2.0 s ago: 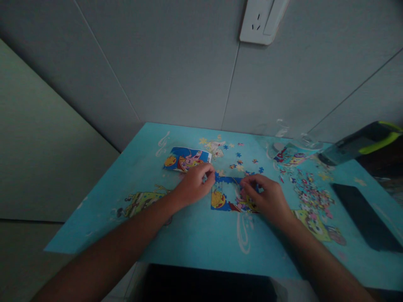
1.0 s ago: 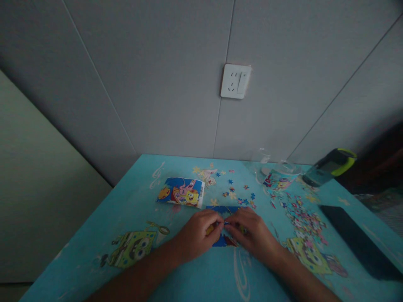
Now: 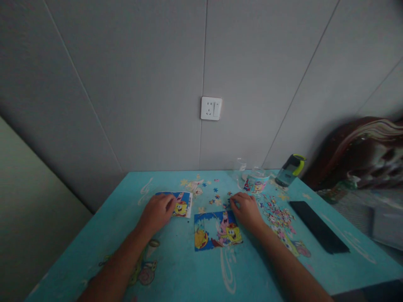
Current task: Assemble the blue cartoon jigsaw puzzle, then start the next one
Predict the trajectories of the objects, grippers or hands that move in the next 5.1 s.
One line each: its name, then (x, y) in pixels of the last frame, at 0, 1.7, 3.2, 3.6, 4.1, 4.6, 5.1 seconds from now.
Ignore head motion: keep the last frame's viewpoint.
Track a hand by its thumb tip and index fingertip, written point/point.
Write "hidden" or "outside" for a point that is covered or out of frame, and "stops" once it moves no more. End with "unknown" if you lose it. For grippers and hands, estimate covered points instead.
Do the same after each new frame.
blue jigsaw piece: hidden hidden (218, 223) (218, 222) (228, 203) (225, 205) (219, 224)
left hand: (175, 200)/(175, 203) (226, 244)/(221, 252) (212, 244)/(211, 233) (216, 243)/(219, 232) (214, 241)/(217, 235) (215, 242)/(220, 234) (216, 245)/(221, 239)
right hand: (232, 200)/(230, 201) (189, 274)/(181, 272) (222, 225)/(218, 226) (222, 223)/(219, 223) (233, 207)/(229, 207) (231, 209)/(227, 210) (221, 229)/(217, 221)

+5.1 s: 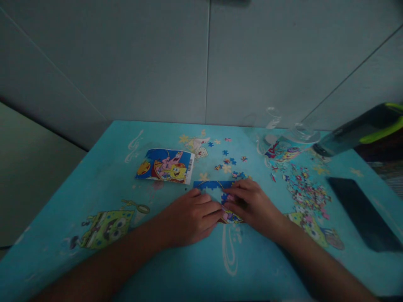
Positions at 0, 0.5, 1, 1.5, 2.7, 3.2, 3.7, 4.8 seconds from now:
blue jigsaw piece: (224, 198) (225, 201) (253, 169) hidden hidden (251, 171) stops
multicolored jigsaw piece: (244, 159) (244, 159) (244, 159) (244, 159) (243, 160) (233, 188) (231, 190) (227, 198)
left hand: (218, 222)/(225, 215) (217, 222)/(226, 215) (216, 220)/(226, 215) (216, 221)/(225, 217) (220, 221)/(231, 211) (224, 228)/(234, 209) (226, 235)/(233, 210) (218, 214)/(219, 207)
right hand: (226, 204)/(222, 193) (227, 205)/(227, 201) (259, 170)/(255, 166) (253, 163)/(251, 159) (246, 161)/(246, 161) (236, 189)/(234, 190) (236, 191)/(232, 190) (231, 198)/(228, 199)

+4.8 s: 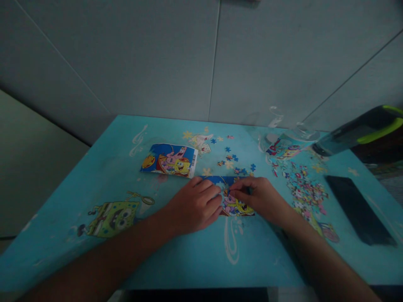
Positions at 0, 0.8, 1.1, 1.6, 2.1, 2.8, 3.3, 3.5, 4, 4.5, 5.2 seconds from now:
left hand: (221, 207)/(221, 200) (223, 210)/(231, 198) (222, 210)/(230, 200) (222, 210)/(231, 199) (220, 206)/(229, 198) (221, 207)/(230, 199) (218, 205)/(225, 198) (218, 205)/(225, 198) (213, 196)/(220, 189) (224, 204)/(226, 194) (221, 201)/(228, 200)

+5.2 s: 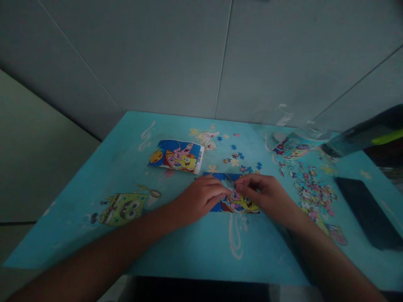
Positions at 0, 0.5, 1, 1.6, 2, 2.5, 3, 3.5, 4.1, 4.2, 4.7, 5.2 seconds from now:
multicolored jigsaw piece: (235, 187) (235, 187) (231, 190) (225, 198) (225, 198) (227, 200) (228, 203) (265, 164) (265, 164) (266, 163) (266, 159) (259, 157)
left hand: (226, 197)/(233, 197) (227, 192)/(228, 192) (225, 193)/(223, 195) (223, 201)/(218, 200) (226, 209)/(219, 201) (226, 209)/(223, 200) (228, 209)/(219, 199) (228, 209)/(220, 202) (226, 202)/(223, 204) (225, 203)/(223, 206) (222, 203)/(222, 211) (222, 204)/(222, 211)
right hand: (238, 187)/(235, 189) (237, 189)/(235, 190) (236, 191)/(232, 195) (231, 200)/(223, 202) (230, 200)/(224, 201) (232, 201)/(227, 201) (231, 205)/(229, 206) (270, 169)/(265, 163) (270, 168)/(266, 163) (271, 166)/(267, 162) (273, 162)/(269, 160) (263, 168)/(259, 163)

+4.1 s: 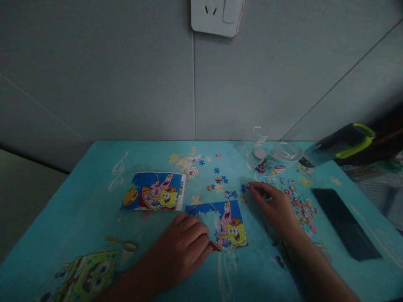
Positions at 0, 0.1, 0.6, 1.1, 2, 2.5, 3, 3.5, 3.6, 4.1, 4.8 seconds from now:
blue jigsaw piece: (243, 188) (243, 188) (243, 188) (243, 189) (217, 235) (223, 219) (218, 223) stops
multicolored jigsaw piece: (249, 186) (250, 185) (249, 180) (242, 179) stops
left hand: (212, 245)/(209, 246) (211, 246)/(209, 249) (207, 248)/(209, 255) (207, 250)/(208, 256) (206, 242)/(203, 242) (210, 249)/(208, 248) (213, 253)/(221, 240) (214, 254)/(222, 239) (214, 255)/(222, 239) (215, 255)/(222, 236) (215, 251)/(220, 235)
right hand: (254, 191)/(250, 185) (254, 189)/(251, 184) (255, 184)/(252, 180) (247, 191)/(243, 185) (221, 237)/(216, 235) (228, 217)/(224, 212) (223, 222)/(220, 222) (222, 227)/(219, 221) (222, 227)/(220, 223) (225, 222)/(219, 221) (222, 226)/(218, 219)

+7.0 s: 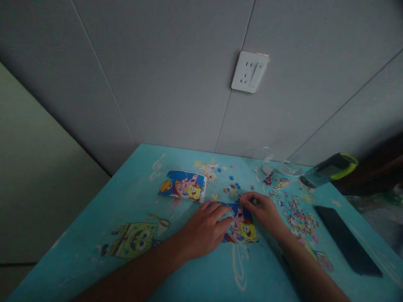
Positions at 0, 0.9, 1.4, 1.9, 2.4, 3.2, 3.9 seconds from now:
pink and blue jigsaw piece: (232, 167) (232, 167) (237, 198) (233, 213) (232, 215) (234, 217) (236, 216)
left hand: (227, 230)/(233, 222) (222, 221)/(220, 218) (223, 222)/(223, 220) (234, 230)/(228, 223) (230, 216)/(231, 216) (229, 227)/(231, 224) (230, 227)/(228, 227)
right hand: (241, 199)/(240, 203) (232, 166)/(236, 168) (242, 196)/(239, 195) (237, 212)/(233, 210) (234, 222)/(229, 212) (238, 219)/(234, 220) (240, 216)/(236, 217)

